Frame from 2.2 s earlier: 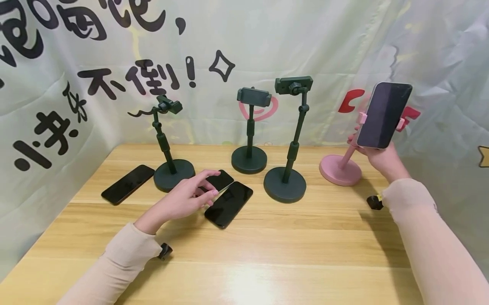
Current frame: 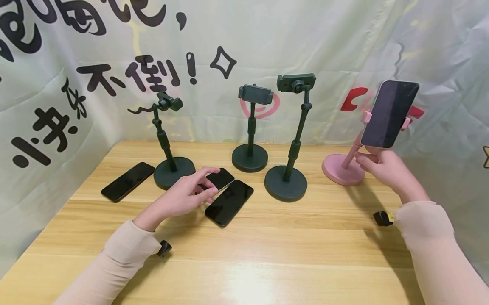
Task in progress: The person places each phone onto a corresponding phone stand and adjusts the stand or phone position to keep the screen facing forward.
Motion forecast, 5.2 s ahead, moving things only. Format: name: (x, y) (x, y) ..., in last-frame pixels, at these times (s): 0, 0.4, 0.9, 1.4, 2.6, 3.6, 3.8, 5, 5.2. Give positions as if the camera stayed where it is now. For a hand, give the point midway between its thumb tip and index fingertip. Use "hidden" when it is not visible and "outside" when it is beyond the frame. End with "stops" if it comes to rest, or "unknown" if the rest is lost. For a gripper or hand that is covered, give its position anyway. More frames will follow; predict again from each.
tall black phone stand: (296, 142) (296, 142) (296, 142) (296, 142) (295, 142) (296, 145) (296, 147) (292, 155) (291, 156)
left hand: (222, 182) (222, 182) (228, 188) (239, 200) (243, 205) (241, 202) (240, 202) (237, 197) unknown
right hand: (360, 153) (357, 154) (344, 148) (322, 143) (295, 145) (294, 148) (294, 150) (290, 161) (290, 162)

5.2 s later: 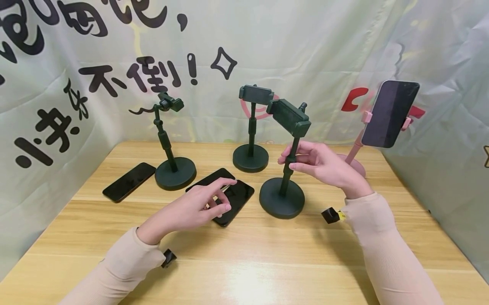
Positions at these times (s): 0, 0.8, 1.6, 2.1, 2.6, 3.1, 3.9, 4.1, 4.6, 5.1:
tall black phone stand: (292, 156) (292, 155) (291, 156) (286, 159) stops
black phone: (235, 201) (235, 201) (235, 201) (235, 201) (235, 201) (235, 201) (235, 201) (235, 201) (235, 201) (226, 207)
right hand: (290, 162) (292, 159) (291, 158) (286, 164) (284, 166) (285, 168) (282, 214) (263, 214) (239, 203) (237, 192)

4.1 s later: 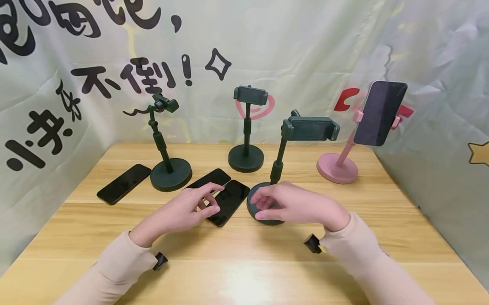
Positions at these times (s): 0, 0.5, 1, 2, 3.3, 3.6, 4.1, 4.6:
black phone: (228, 202) (228, 202) (222, 206) (220, 209) (208, 222) (211, 224) stops
left hand: (226, 201) (217, 205) (213, 209) (220, 220) (197, 235) (195, 233) (193, 234) (198, 234)
right hand: (259, 213) (235, 202) (232, 192) (232, 193) (220, 213) (222, 217) (225, 223) (217, 229)

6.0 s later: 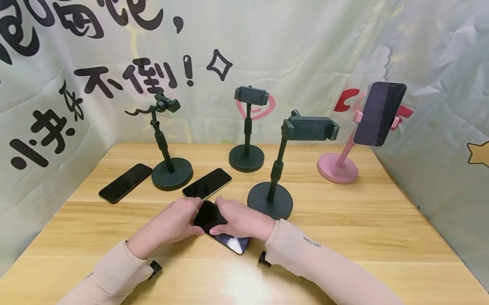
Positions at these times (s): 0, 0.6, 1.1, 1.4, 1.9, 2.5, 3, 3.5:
black phone: (220, 229) (225, 225) (226, 207) (228, 200) (230, 193) (241, 185) (267, 167) (288, 148)
left hand: (203, 226) (208, 215) (205, 201) (205, 199) (208, 202) (214, 212) (225, 213) (242, 194)
right hand: (217, 223) (218, 213) (219, 198) (221, 190) (225, 183) (239, 176) (267, 158) (290, 139)

